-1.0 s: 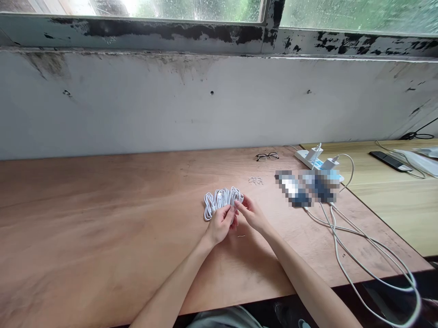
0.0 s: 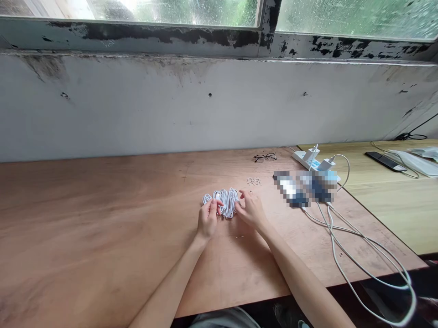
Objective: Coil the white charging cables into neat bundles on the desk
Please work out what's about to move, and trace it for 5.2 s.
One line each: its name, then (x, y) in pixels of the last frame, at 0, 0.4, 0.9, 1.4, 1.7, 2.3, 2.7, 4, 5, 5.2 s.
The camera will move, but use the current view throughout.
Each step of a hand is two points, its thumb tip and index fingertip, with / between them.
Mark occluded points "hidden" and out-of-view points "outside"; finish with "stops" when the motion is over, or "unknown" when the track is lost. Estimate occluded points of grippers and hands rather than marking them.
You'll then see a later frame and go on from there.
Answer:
white charging cable: (233, 200) (233, 199) (241, 192) (243, 187) (226, 199) (225, 207) (227, 204) (233, 189) (229, 187) (229, 187)
left hand: (216, 199)/(223, 206) (217, 200)/(224, 207) (217, 200)/(223, 208) (217, 196)/(223, 193) (219, 198)/(226, 193) (219, 199)/(229, 194) (223, 201)/(224, 193) (207, 192)/(207, 191) (192, 188)/(191, 187) (188, 188)/(189, 187)
right hand: (237, 202)/(238, 196) (237, 205)/(238, 204) (247, 200)/(243, 200) (249, 195)/(241, 191) (234, 209)/(226, 200) (226, 209)/(226, 211) (231, 205)/(230, 209) (259, 185)/(257, 188) (266, 183)/(264, 185) (268, 182)/(267, 186)

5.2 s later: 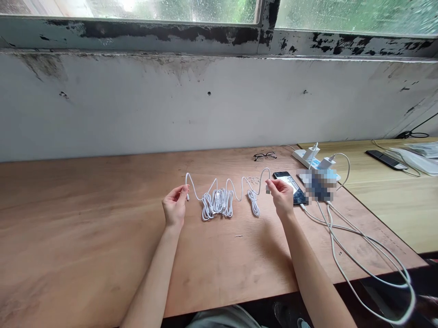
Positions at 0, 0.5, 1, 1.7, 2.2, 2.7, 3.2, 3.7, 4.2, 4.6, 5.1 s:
white charging cable: (229, 186) (229, 186) (229, 187) (230, 200) stops
left hand: (188, 187)/(188, 186) (188, 187)/(189, 186) (192, 188)/(189, 183) (208, 199)/(214, 194) (210, 198)/(208, 197) (214, 199)/(211, 200) (213, 199)/(210, 200) (213, 198)/(210, 199) (213, 199)/(210, 199) (212, 198)/(209, 199) (212, 198)/(211, 194)
right hand: (267, 181)/(266, 185) (267, 182)/(266, 185) (267, 182)/(265, 184) (252, 192)/(249, 186) (251, 190)/(249, 187) (247, 192)/(242, 191) (249, 192)/(244, 190) (249, 192)/(244, 191) (248, 193)/(245, 191) (248, 192)/(246, 190) (251, 192)/(247, 187)

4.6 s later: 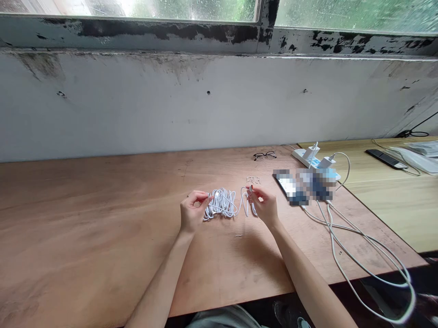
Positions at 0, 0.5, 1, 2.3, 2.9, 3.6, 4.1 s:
left hand: (212, 198)/(209, 198) (212, 198)/(211, 194) (215, 200)/(212, 198) (199, 189)/(197, 195) (215, 208)/(212, 203) (219, 198)/(220, 206) (220, 199)/(221, 204)
right hand: (248, 192)/(245, 190) (251, 192)/(247, 186) (247, 194)/(248, 188) (258, 186)/(262, 193) (271, 187)/(269, 198) (284, 182)/(274, 196) unknown

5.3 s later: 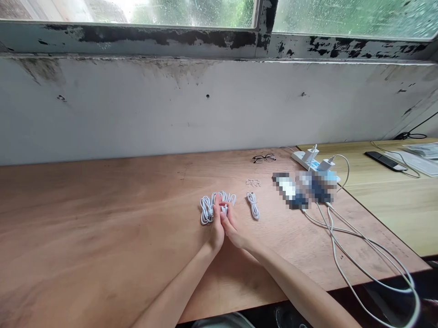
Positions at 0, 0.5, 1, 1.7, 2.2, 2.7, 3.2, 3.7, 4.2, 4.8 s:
white charging cable: (225, 206) (234, 207) (240, 207) (233, 210) (227, 206) stops
left hand: (213, 206)/(221, 195) (232, 210)/(231, 196) (238, 215)/(238, 222) (234, 219)/(236, 216) (230, 214)/(228, 220) (228, 216)/(225, 223) stops
right hand: (221, 212)/(217, 207) (235, 203)/(228, 203) (237, 201)/(237, 203) (235, 202)/(237, 212) (258, 179)/(257, 182) (252, 182)/(253, 184) (252, 181)/(253, 184) (254, 181)/(254, 183) (255, 178)/(254, 183) (258, 176)/(257, 182)

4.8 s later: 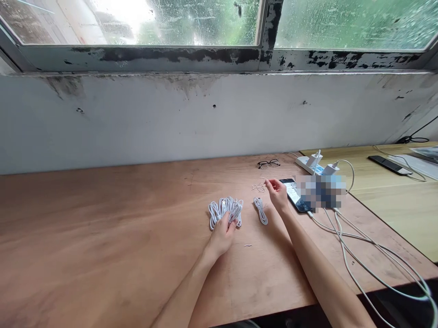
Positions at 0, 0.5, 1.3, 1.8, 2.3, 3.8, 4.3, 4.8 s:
small white twist tie: (265, 182) (244, 203) (234, 213) (236, 211) (236, 212) hidden hidden hidden
left hand: (236, 220)/(235, 226) (237, 216)/(238, 217) (238, 215)/(237, 219) (235, 215)/(233, 223) (233, 220)/(234, 224) (232, 209)/(232, 222) unknown
right hand: (265, 181)/(264, 186) (245, 205)/(243, 207) (236, 212)/(237, 214) (238, 211)/(236, 216) (238, 212)/(237, 217) (230, 220)/(233, 223) (231, 223)/(233, 222) (233, 218)/(237, 225)

